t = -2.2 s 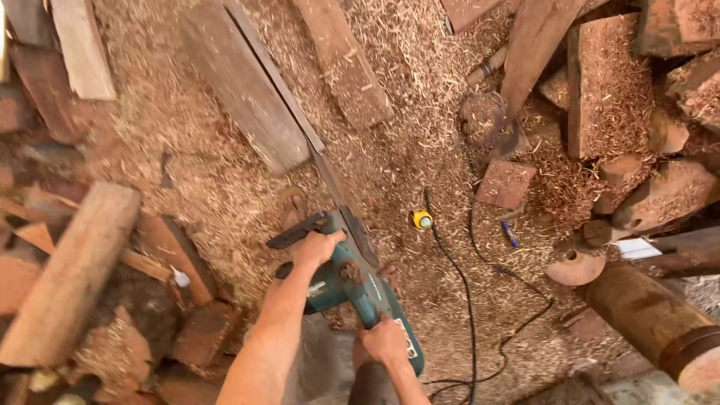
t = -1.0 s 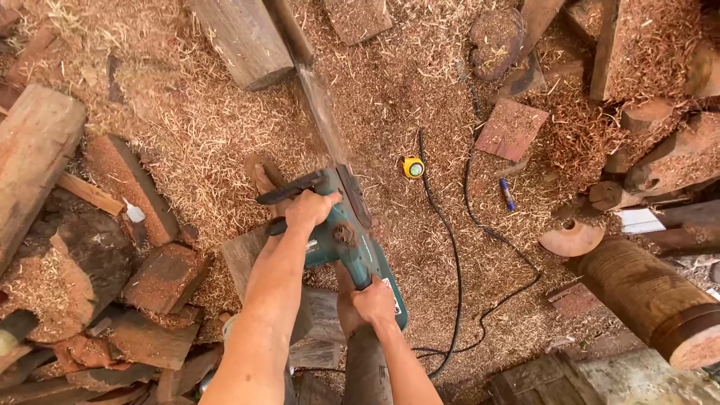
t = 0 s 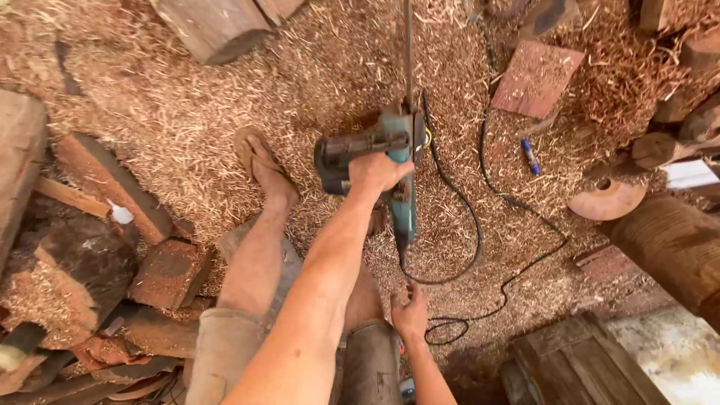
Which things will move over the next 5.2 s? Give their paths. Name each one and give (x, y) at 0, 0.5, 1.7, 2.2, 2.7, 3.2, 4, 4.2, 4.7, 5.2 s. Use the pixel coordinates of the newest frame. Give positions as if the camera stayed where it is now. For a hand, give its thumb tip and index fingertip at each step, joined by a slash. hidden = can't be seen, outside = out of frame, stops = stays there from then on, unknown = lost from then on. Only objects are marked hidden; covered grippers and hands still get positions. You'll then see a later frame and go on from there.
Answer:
long hewn wood block: (208, 20) (208, 20) (152, 31) (168, 44) (148, 35) (147, 55) (174, 86) (212, 90) (236, 145) (254, 139)
left hand: (410, 166)/(396, 159) (351, 148)/(342, 140) outside/(58, 8) outside/(62, 23) unknown
right hand: (393, 295)/(407, 282) (359, 243)/(371, 227) (107, 75)/(84, 33) (169, 64)/(183, 50) (155, 58)/(187, 41) (200, 108)/(220, 93) (77, 0)/outside outside/(209, 12) (142, 93)/(208, 84) (238, 81)/(268, 82)

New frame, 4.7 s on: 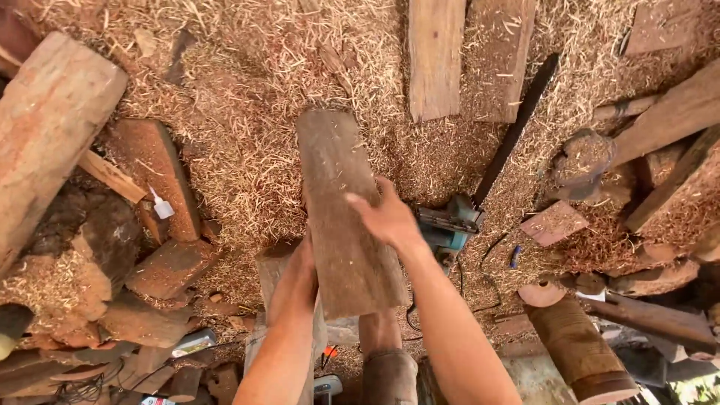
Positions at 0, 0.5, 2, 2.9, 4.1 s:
teal electric chainsaw: (452, 225) (452, 225) (452, 225) (445, 233) (427, 206)
long hewn wood block: (347, 214) (367, 216) (439, 83) stops
left hand: (323, 218)/(349, 223) (344, 219)/(345, 235) (291, 325)/(256, 307) (493, 241)/(451, 225) (538, 219)/(486, 222)
right hand: (346, 198)/(378, 188) (399, 191)/(406, 186) (444, 321)/(455, 279) (384, 354)/(401, 337) (408, 271)/(420, 264)

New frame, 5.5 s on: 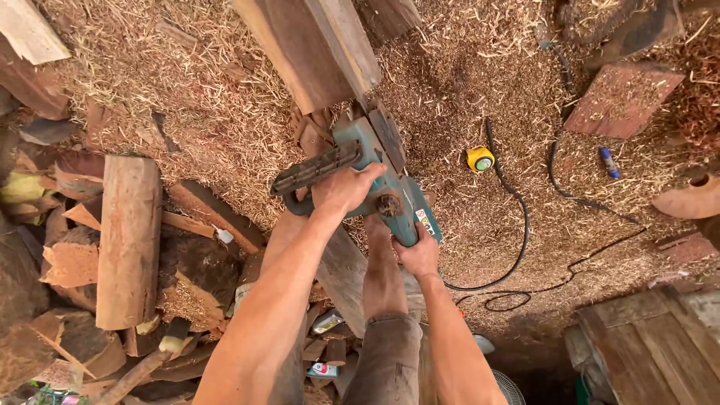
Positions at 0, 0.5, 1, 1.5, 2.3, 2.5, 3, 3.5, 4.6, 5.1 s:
teal electric chainsaw: (375, 174) (375, 177) (378, 176) (378, 176) (375, 174) (375, 174) (374, 175) (376, 173) (387, 184) (379, 175)
left hand: (395, 160)/(368, 187) (389, 161)/(368, 185) (390, 156)/(369, 181) (389, 151)/(367, 175) (385, 151)/(362, 175) (389, 156)/(363, 178) (387, 151)/(361, 171) (390, 149)/(364, 175) outside outside
right hand: (392, 240)/(408, 234) (395, 242)/(410, 236) (399, 241)/(413, 235) (398, 240)/(411, 234) (398, 244)/(408, 236) (398, 244)/(408, 236) (401, 247)/(410, 238) stops

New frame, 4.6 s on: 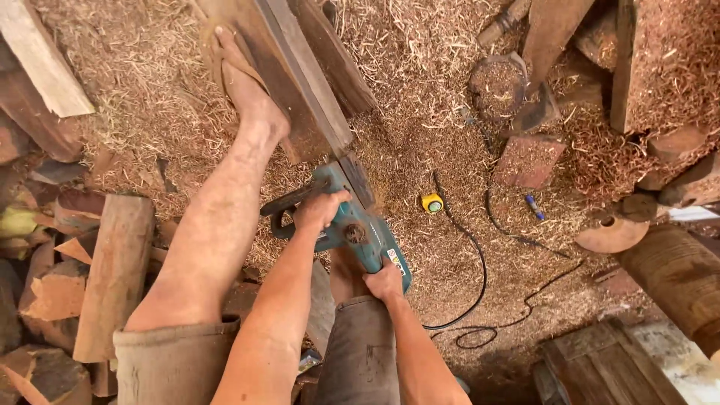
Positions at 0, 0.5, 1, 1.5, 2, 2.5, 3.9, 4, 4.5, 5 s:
left hand: (219, 40)/(233, 37) (218, 35)/(211, 37) (256, 67)/(234, 28) (208, 37)/(204, 44) (247, 45)/(217, 40) (244, 60)/(227, 32) (236, 78)/(228, 40) stops
right hand: (365, 275)/(374, 265) (366, 277)/(375, 268) (368, 279)/(374, 268) (373, 279)/(376, 267) (375, 279)/(378, 269) (372, 281)/(378, 270) (373, 278)/(386, 268) (374, 278)/(385, 268) (374, 278)/(388, 265) (373, 278)/(389, 263)

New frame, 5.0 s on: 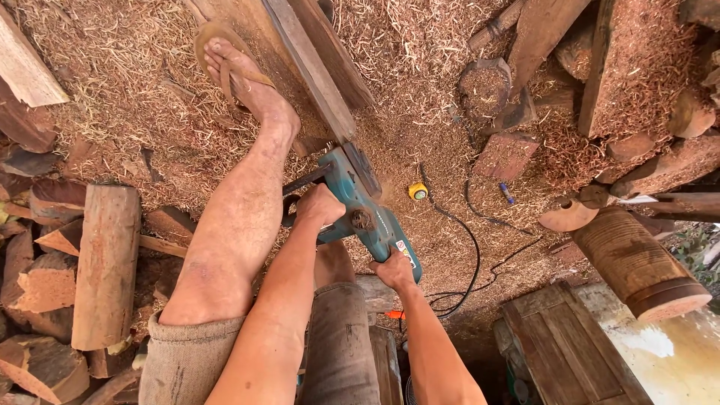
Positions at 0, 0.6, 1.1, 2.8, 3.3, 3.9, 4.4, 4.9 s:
teal electric chainsaw: (353, 202) (353, 200) (353, 198) (359, 198) (362, 198) (370, 195) stops
left hand: (235, 72)/(222, 40) (232, 72)/(221, 38) (228, 70)/(220, 34) (236, 52)/(220, 38) (251, 43)/(242, 21) (294, 51)/(293, 30) (295, 53)/(292, 27) (319, 45)/(290, 38)
right hand: (371, 266)/(384, 251) (372, 265)/(383, 252) (374, 263)/(384, 253) (373, 262)/(392, 250) (373, 259)/(378, 253) (374, 243)/(377, 235) (372, 249)/(375, 240) (368, 244)/(378, 234)

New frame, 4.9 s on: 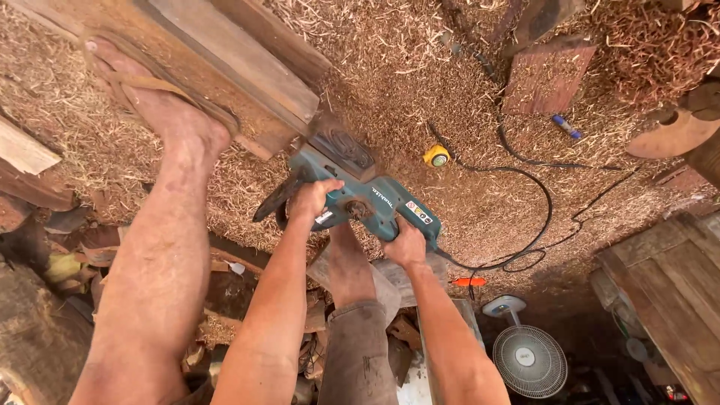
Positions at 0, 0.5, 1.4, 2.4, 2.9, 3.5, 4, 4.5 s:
teal electric chainsaw: (343, 189) (347, 180) (353, 181) (352, 179) (349, 180) (351, 176) stops
left hand: (86, 32)/(120, 29) (359, 180)/(337, 182) (353, 179)/(342, 194) (349, 175)/(340, 190) (349, 173)/(339, 183) stops
right hand: (381, 238)/(394, 222) (388, 222)/(393, 210) (397, 236)/(398, 220) (395, 233)/(398, 216) (395, 238)/(396, 222) (391, 228)/(394, 211) stops

